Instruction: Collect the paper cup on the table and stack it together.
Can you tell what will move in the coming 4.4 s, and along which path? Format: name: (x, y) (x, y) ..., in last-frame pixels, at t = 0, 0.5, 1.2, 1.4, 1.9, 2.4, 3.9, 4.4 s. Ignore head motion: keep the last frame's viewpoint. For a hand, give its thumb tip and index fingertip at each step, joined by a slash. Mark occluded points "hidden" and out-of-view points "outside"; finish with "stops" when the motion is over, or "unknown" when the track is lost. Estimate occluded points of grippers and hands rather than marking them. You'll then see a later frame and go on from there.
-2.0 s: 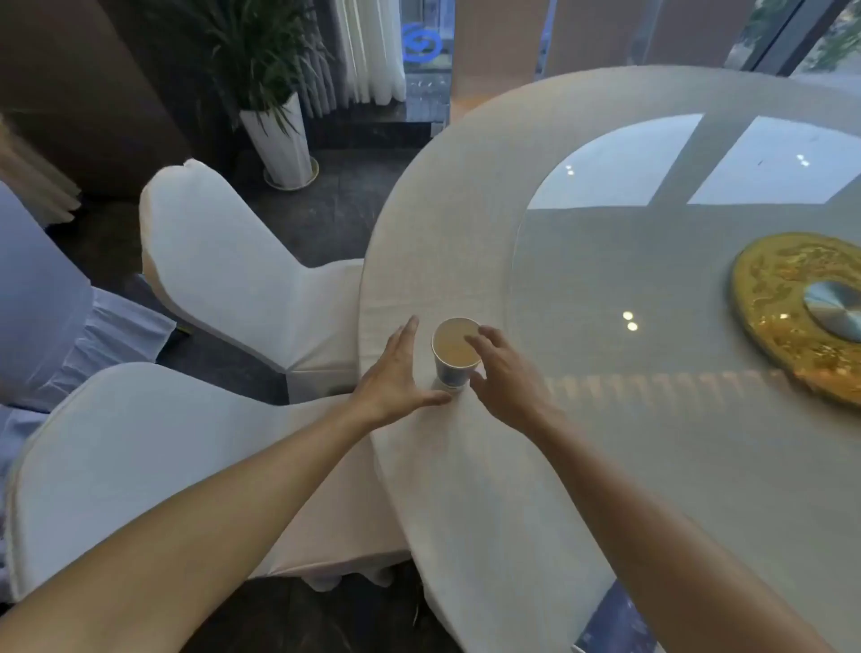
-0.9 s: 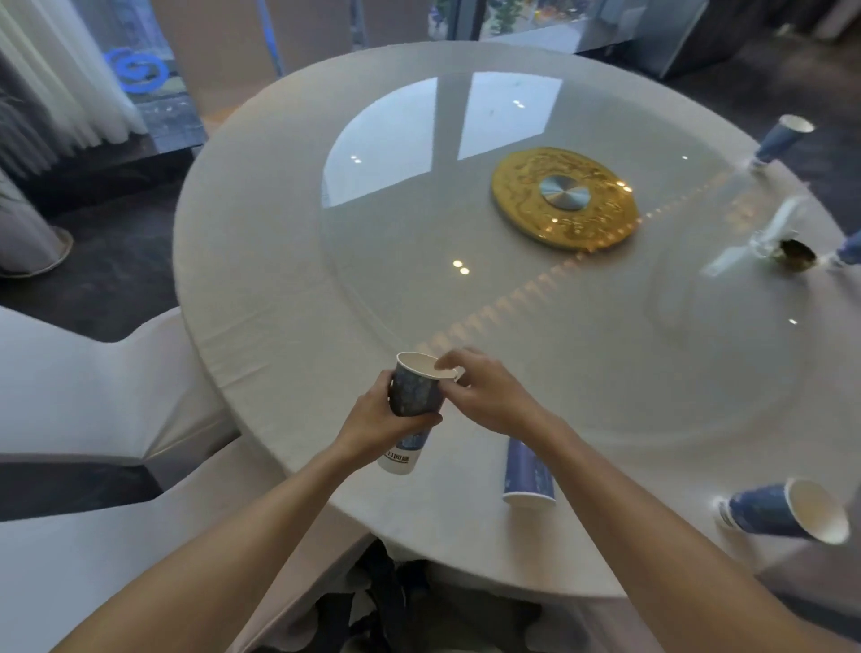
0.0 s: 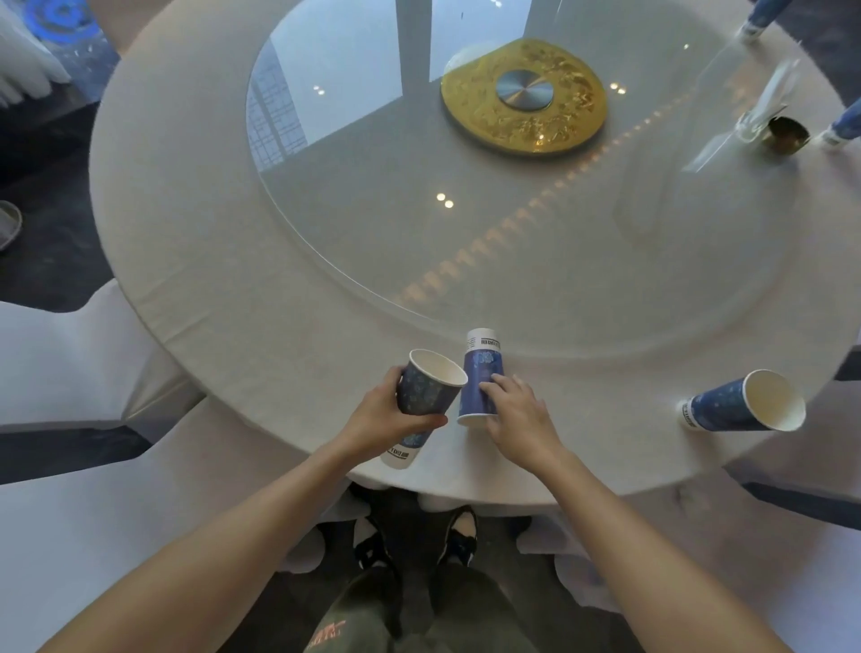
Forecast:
blue paper cup: (422, 401) (430, 387) (481, 388) (516, 408) (642, 470) (691, 463) outside outside
blue paper cup: (480, 377) (485, 372) (570, 380) (581, 410) (661, 444) (699, 435) outside outside
blue paper cup: (743, 405) (743, 405) (743, 405) (743, 405) (743, 405) (743, 405) (811, 423) outside
left hand: (443, 420)/(418, 374) (427, 426)/(422, 361) (480, 428)/(475, 365) (517, 451)/(522, 382) (662, 506)/(665, 438) (706, 491)/(716, 429) outside outside
right hand: (481, 414)/(483, 384) (521, 377)/(510, 366) (646, 379)/(629, 358) (654, 409)/(632, 380) (711, 465)/(705, 424) (775, 453)/(787, 422) (800, 425)/(854, 410) (853, 488)/outside

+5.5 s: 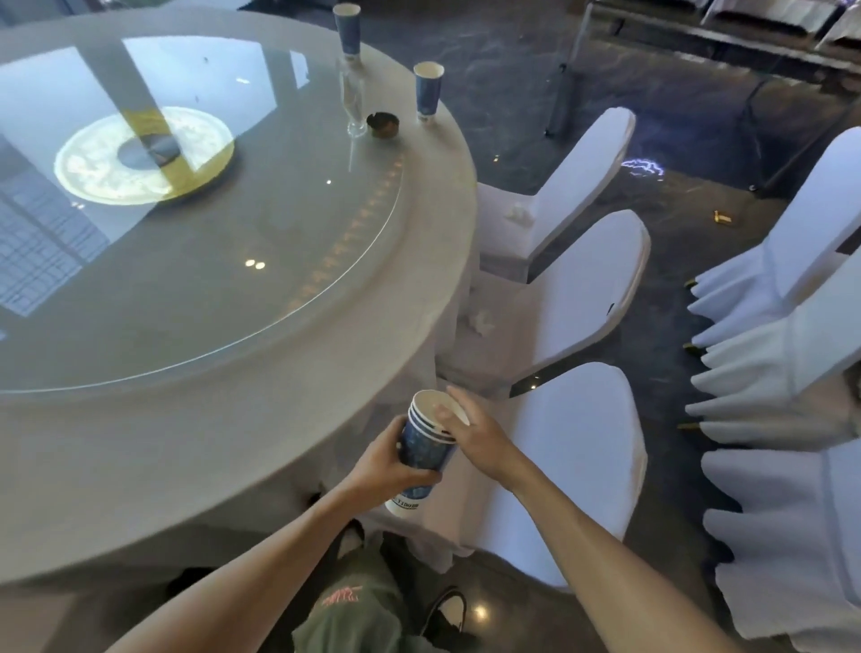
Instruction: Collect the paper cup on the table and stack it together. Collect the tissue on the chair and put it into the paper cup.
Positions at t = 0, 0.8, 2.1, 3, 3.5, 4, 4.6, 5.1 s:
blue paper cup: (426, 434) (403, 424) (467, 393) (565, 344) (565, 298) (509, 274) (498, 300) (479, 331)
blue paper cup: (433, 415) (407, 416) (469, 383) (567, 335) (565, 290) (507, 266) (495, 296) (475, 327)
blue paper cup: (420, 460) (398, 432) (465, 403) (564, 354) (566, 309) (512, 283) (506, 308) (484, 337)
left hand: (441, 478)/(425, 423) (420, 443)/(394, 415) (493, 416)/(459, 385) (602, 362)/(553, 327) (594, 311)/(547, 297) (540, 274)/(496, 283) (523, 295)/(488, 310) (499, 324)/(469, 340)
right hand: (429, 406)/(444, 388) (434, 410)/(440, 389) (464, 354)/(469, 347) (597, 335)/(597, 346) (603, 282)/(598, 292) (547, 258)/(521, 250) (522, 294)/(485, 285) (496, 335)/(467, 332)

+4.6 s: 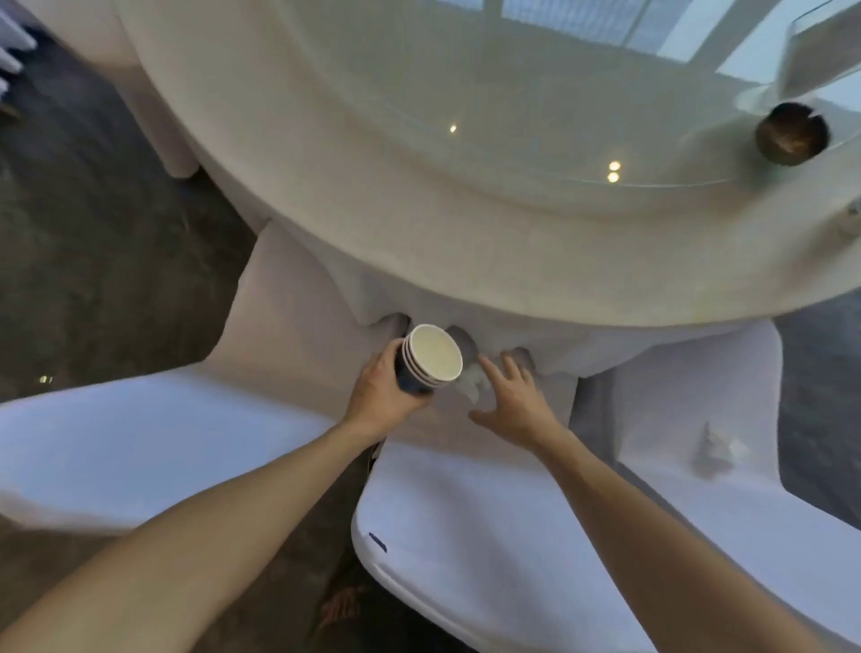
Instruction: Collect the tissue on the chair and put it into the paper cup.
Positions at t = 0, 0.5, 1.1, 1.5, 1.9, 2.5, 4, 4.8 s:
blue paper cup: (426, 361) (425, 362) (435, 383) (511, 382) (615, 457) (811, 586) (808, 427) (716, 430)
blue paper cup: (433, 354) (431, 357) (443, 378) (524, 377) (632, 449) (838, 581) (814, 420) (720, 424)
blue paper cup: (413, 372) (416, 369) (423, 392) (492, 388) (594, 464) (780, 591) (797, 439) (707, 439)
crumpled white tissue: (470, 385) (470, 385) (494, 382) (568, 353) (665, 473) hidden hidden hidden
left hand: (438, 400)/(413, 347) (436, 388)/(415, 351) (442, 417)/(425, 371) (517, 433)/(506, 363) (616, 518)/(610, 440) outside/(799, 556) (828, 468)/(791, 413) (732, 458)/(698, 414)
right hand: (471, 414)/(483, 355) (457, 404)/(457, 364) (492, 386)/(499, 386) (544, 353)/(562, 347) (651, 472)/(669, 441) outside (821, 430)/(827, 384) (726, 457)/(710, 447)

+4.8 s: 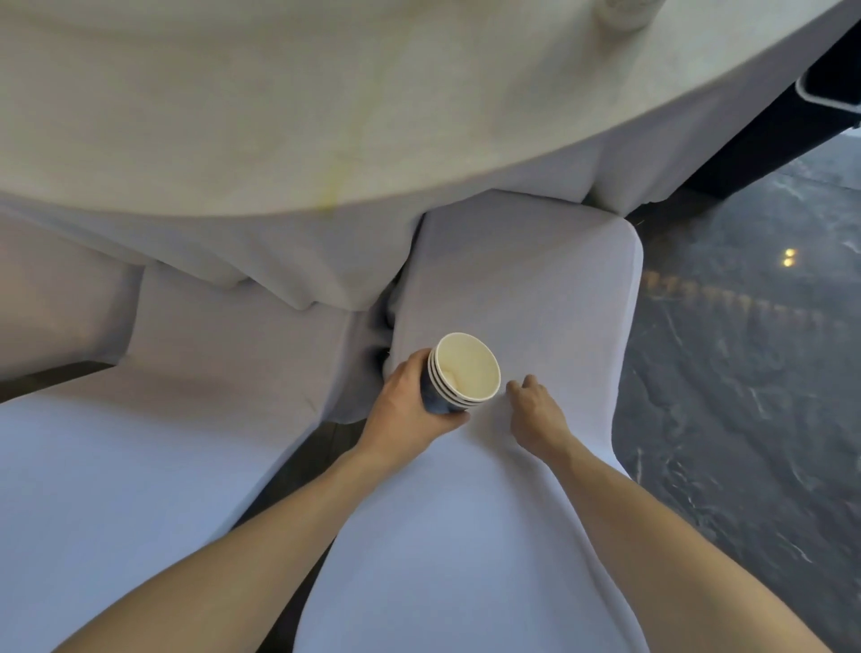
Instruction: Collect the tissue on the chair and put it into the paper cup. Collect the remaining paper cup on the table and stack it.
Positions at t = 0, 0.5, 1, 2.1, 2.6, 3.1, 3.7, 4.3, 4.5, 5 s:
blue paper cup: (457, 376) (509, 356) (582, 261) hidden outside outside hidden outside outside hidden
blue paper cup: (465, 368) (524, 346) (613, 236) hidden outside outside hidden outside outside hidden
blue paper cup: (441, 389) (482, 372) (527, 299) hidden outside outside hidden outside outside hidden
blue paper cup: (628, 11) (628, 11) (628, 11) (628, 11) (628, 11) (628, 11) (628, 11) (508, 68) (513, 66) outside
left hand: (467, 416)/(440, 354) (522, 425)/(487, 323) (594, 390)/(545, 210) unknown
right hand: (531, 412)/(519, 399) (587, 311)/(577, 311) outside/(812, 63) unknown

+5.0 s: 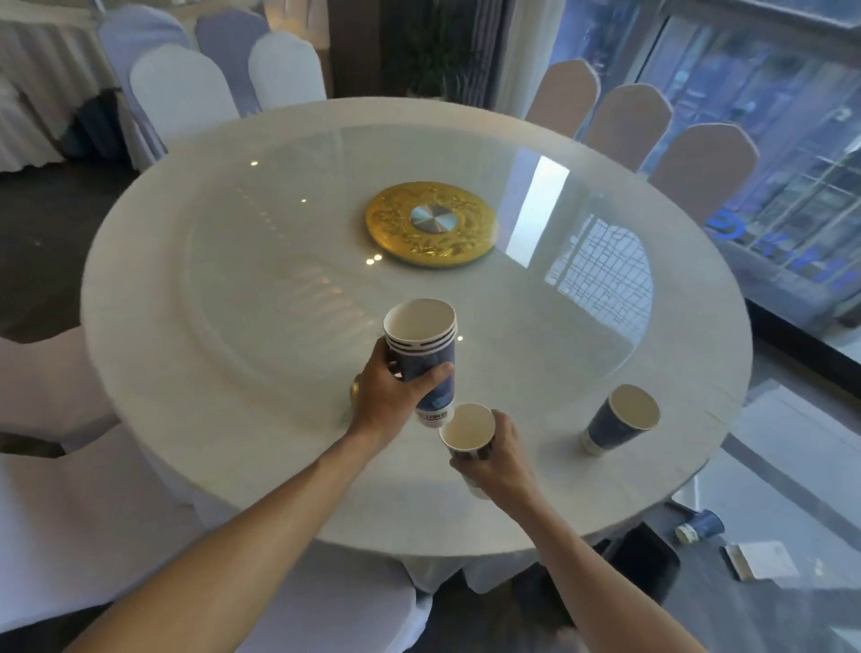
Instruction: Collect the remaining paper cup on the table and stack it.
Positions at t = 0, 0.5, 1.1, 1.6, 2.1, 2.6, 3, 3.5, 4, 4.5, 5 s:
blue paper cup: (424, 350) (566, 416) (628, 456) (605, 403) (583, 369) (599, 344) (681, 336) (825, 421) outside (858, 570) (773, 543)
blue paper cup: (421, 324) (547, 387) (587, 423) (567, 376) (555, 356) (577, 333) (659, 323) (794, 401) (851, 539) (804, 545) (734, 538)
blue paper cup: (429, 380) (577, 435) (645, 470) (620, 413) (594, 374) (609, 348) (692, 341) (842, 431) outside outside (780, 548)
blue paper cup: (470, 442) (565, 478) (636, 496) (613, 439) (590, 402) (605, 373) (686, 372) (824, 463) outside (850, 585) (766, 557)
blue paper cup: (619, 419) (619, 419) (619, 419) (619, 419) (619, 406) (654, 401) (708, 445) (793, 531) outside (834, 613) (759, 576)
left hand: (455, 374)/(417, 339) (599, 443)/(554, 394) (663, 481)/(615, 425) (655, 410)/(595, 372) (623, 371)/(574, 346) (634, 341)/(597, 319) (719, 341)/(681, 317) outside/(825, 396) outside outside (796, 538)/(756, 524)
right hand: (452, 463)/(480, 420) (554, 477)/(578, 444) (638, 491)/(650, 448) (649, 437)/(669, 400) (625, 416)/(632, 409) (652, 401)/(694, 384) (702, 437)/(743, 421) (788, 520)/(831, 503) outside (854, 595)/outside (794, 559)/(782, 552)

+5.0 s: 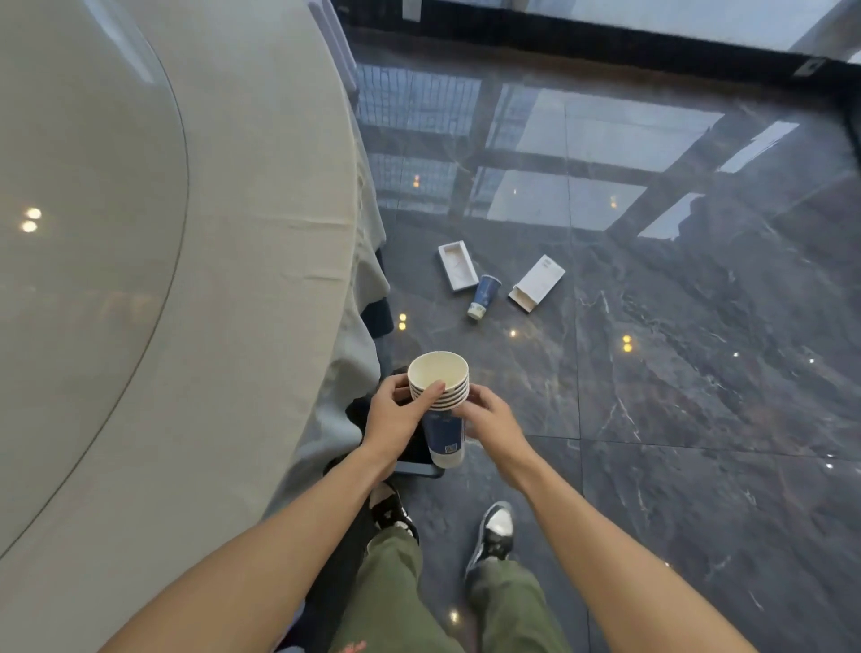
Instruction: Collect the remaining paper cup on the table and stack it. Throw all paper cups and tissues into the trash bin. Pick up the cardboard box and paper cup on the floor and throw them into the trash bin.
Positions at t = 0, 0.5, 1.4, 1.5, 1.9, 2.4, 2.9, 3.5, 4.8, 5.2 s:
blue paper cup: (440, 390) (421, 404) (416, 413) (418, 401) hidden hidden hidden hidden hidden hidden
blue paper cup: (439, 373) (417, 400) (414, 420) (419, 406) (419, 406) hidden hidden hidden hidden hidden
blue paper cup: (441, 399) (423, 408) hidden hidden hidden hidden hidden hidden hidden hidden
blue paper cup: (443, 407) (425, 413) hidden hidden hidden hidden hidden hidden hidden hidden
blue paper cup: (444, 432) (429, 422) hidden hidden hidden hidden hidden hidden hidden hidden
crumpled white tissue: hidden (423, 399) (416, 415) hidden hidden hidden hidden hidden hidden hidden
white cardboard box with open flap: (537, 283) (537, 283) (537, 283) (537, 283) (537, 283) (537, 283) (537, 283) (537, 283) (538, 282) (532, 245)
left hand: (443, 386)/(420, 378) (426, 400)/(408, 395) (413, 428)/(416, 423) (412, 427)/(412, 414) (438, 396)/(429, 381) (582, 311)/(547, 284) (613, 216)/(582, 197) (575, 205)/(536, 179) (459, 285)/(444, 284) (461, 261)/(453, 264)
right hand: (453, 406)/(450, 395) (439, 393)/(427, 401) (434, 424)/(430, 423) (434, 420)/(430, 417) (472, 392)/(465, 398) (617, 307)/(608, 297) (656, 217)/(651, 204) (601, 202)/(608, 170) (529, 280)/(550, 292) (528, 242)/(540, 247)

